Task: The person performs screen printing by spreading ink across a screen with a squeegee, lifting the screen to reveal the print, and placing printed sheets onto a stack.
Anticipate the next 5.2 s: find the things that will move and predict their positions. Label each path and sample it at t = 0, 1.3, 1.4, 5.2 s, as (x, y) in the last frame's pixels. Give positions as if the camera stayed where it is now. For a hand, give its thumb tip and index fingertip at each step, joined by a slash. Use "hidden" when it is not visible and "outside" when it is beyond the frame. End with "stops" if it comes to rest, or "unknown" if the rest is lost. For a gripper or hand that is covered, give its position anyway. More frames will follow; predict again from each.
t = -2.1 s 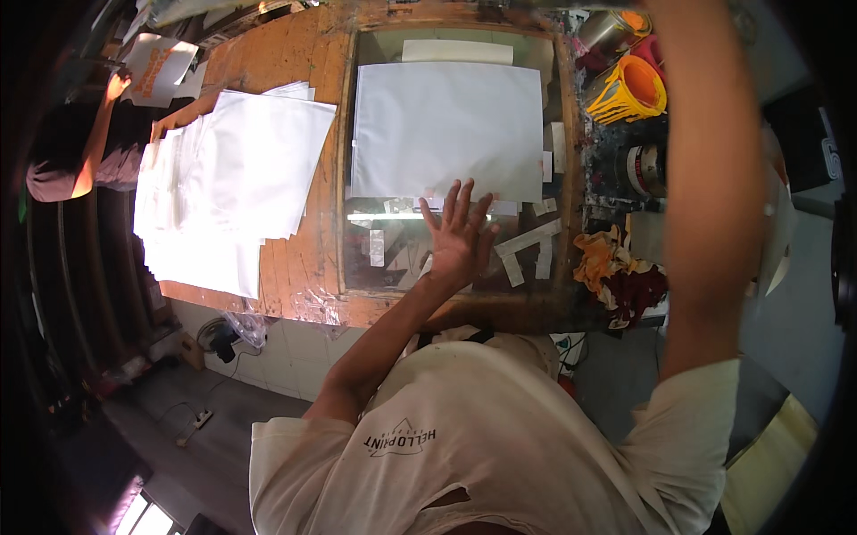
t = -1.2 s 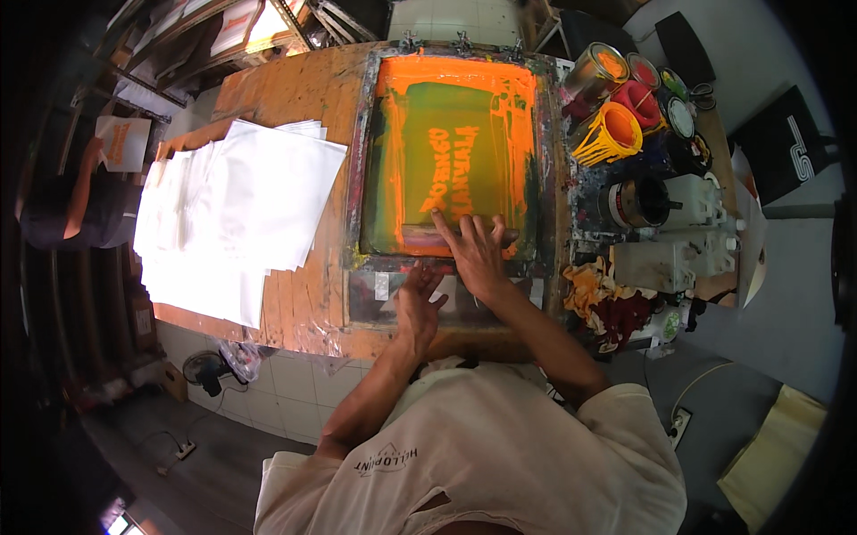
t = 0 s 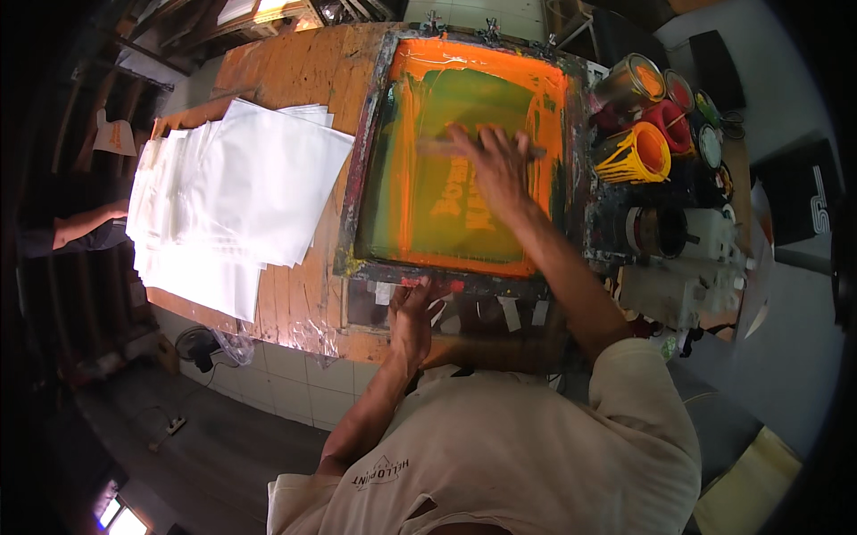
screen printing frame with orange ink: (466, 158) (501, 30) (506, 11) hidden
wooden squeegee: (479, 150) outside outside hidden
white sheet: hidden (365, 157) (270, 157) hidden
white sheet: (284, 183) hidden hidden (463, 178)
left hand: (422, 280)/(424, 281) (278, 166)/(267, 171) (222, 188)/(198, 186) (501, 282)/(497, 246)

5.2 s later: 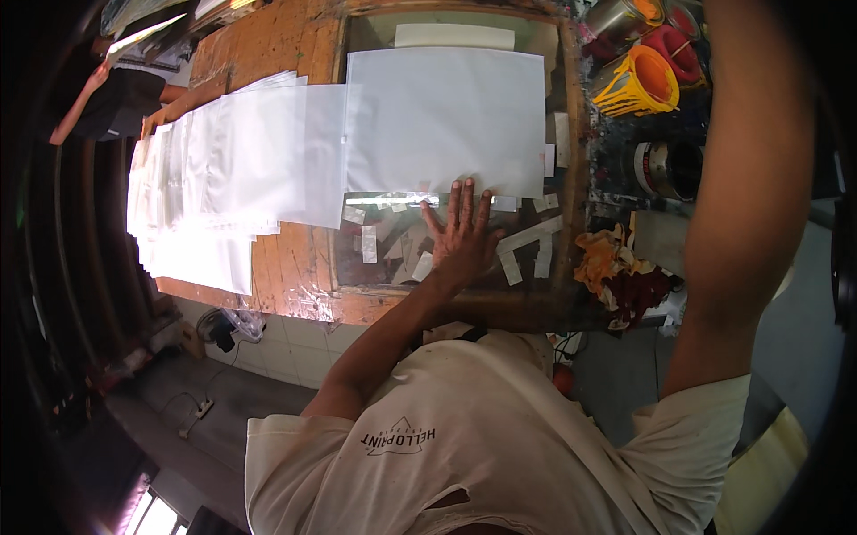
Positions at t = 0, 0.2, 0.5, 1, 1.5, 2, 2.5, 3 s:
screen printing frame with orange ink: hidden hidden (449, 86) (447, 104) (449, 96) (443, 98) (433, 96) (372, 42)
wooden squeegee: hidden hidden (440, 142) (455, 191) (455, 61) (445, 4) (456, 186) outside
left hand: (500, 231)/(491, 191) (486, 218)/(474, 180) (379, 249)/(383, 194) (406, 221)/(424, 221) (407, 228)/(419, 232) (407, 238)/(414, 241) (400, 232)/(406, 230) (344, 121)/(343, 126)

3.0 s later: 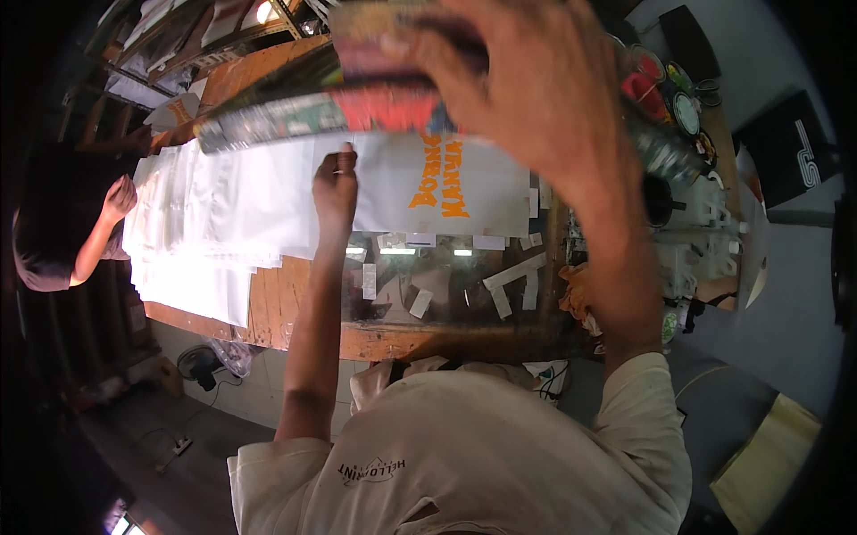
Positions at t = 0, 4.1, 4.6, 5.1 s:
screen printing frame with orange ink: (422, 94) hidden (446, 153) (447, 148)
wooden squeegee: (435, 37) hidden (452, 224) (450, 164)
left hand: (355, 163)/(352, 168) (479, 250)/(466, 213) (397, 261)/(415, 261) (402, 263)/(415, 267)
right hand: (428, 41)/(447, 27) outside (453, 226)/(431, 192) (452, 167)/(428, 135)

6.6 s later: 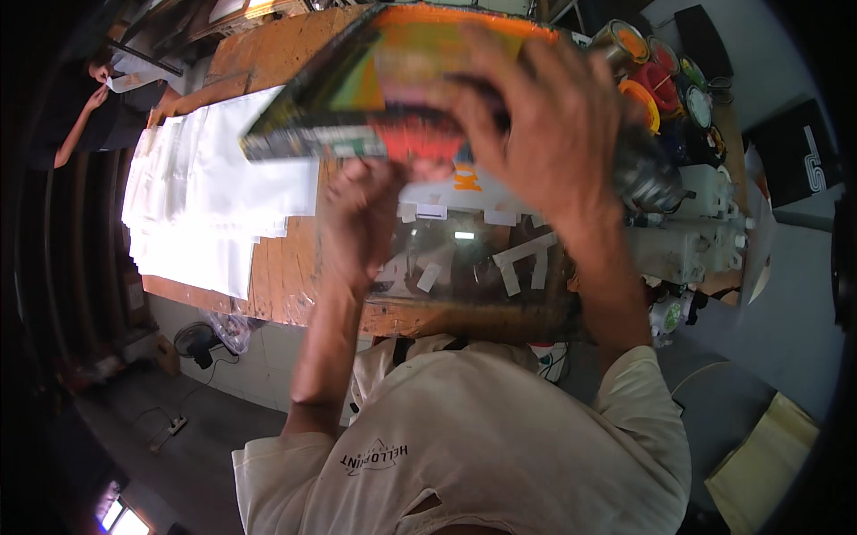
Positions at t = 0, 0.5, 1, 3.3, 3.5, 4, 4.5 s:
screen printing frame with orange ink: (442, 87) (447, 25) outside hidden outside outside outside
white sheet: (449, 190) (452, 141) (197, 133) hidden hidden hidden hidden
white sheet: (265, 160) (265, 160) (265, 160) (446, 144) (445, 146) (446, 127) (443, 120)
left hand: (370, 157)/(396, 151) (374, 139)/(366, 142) (266, 188)/(251, 187) (366, 106)/(374, 83) (364, 97)/(375, 72) (367, 90)/(369, 79) (426, 150)/(417, 116)

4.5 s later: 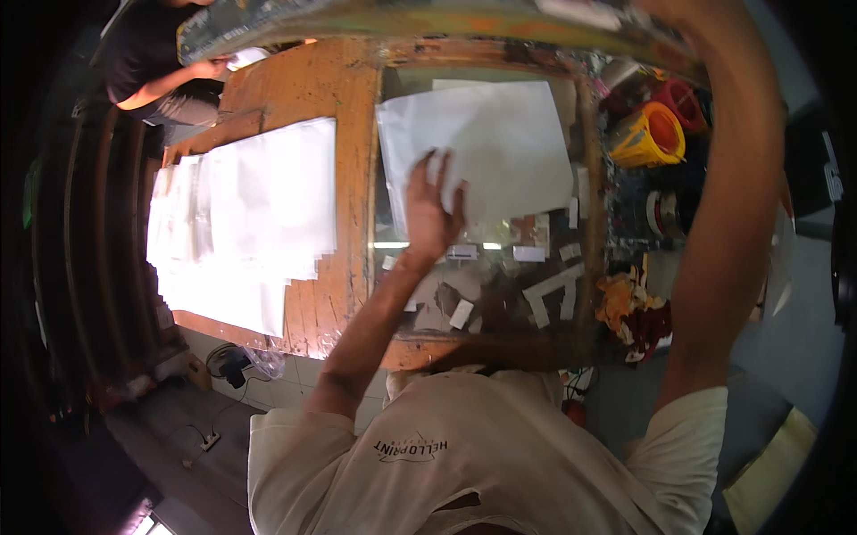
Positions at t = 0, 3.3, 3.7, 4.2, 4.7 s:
screen printing frame with orange ink: (449, 21) hidden (501, 160) (488, 159) (484, 154)
wooden squeegee: hidden hidden (514, 240) (494, 247) (492, 93)
white sheet: (475, 155) (484, 178) hidden hidden hidden
left hand: (458, 185)/(448, 151) (523, 288)/(519, 252) (443, 300)/(447, 259) (446, 271)/(459, 269) (444, 279)/(455, 283)

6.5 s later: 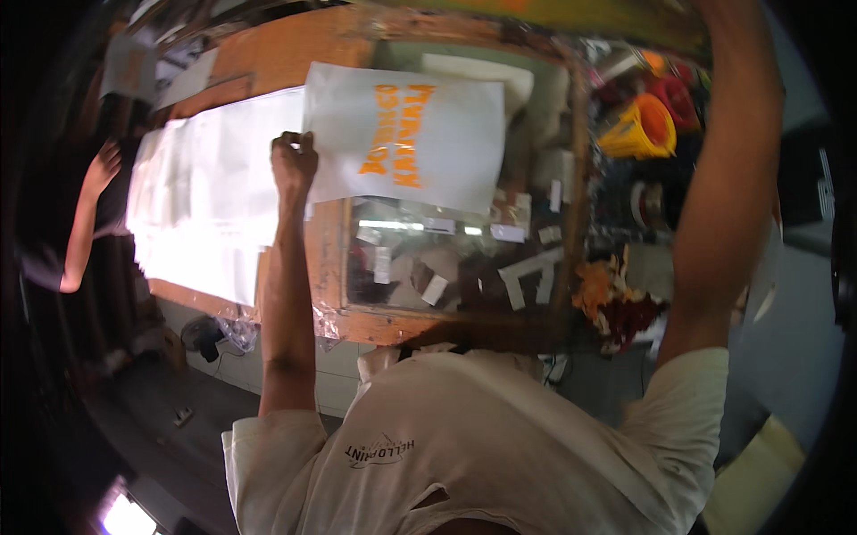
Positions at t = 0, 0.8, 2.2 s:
screen printing frame with orange ink: (569, 16) outside (445, 10)
white sheet: (402, 138) (166, 199) (166, 199)
left hand: (309, 133)/(301, 140) (559, 489)/(592, 477) (286, 196)/(272, 182)

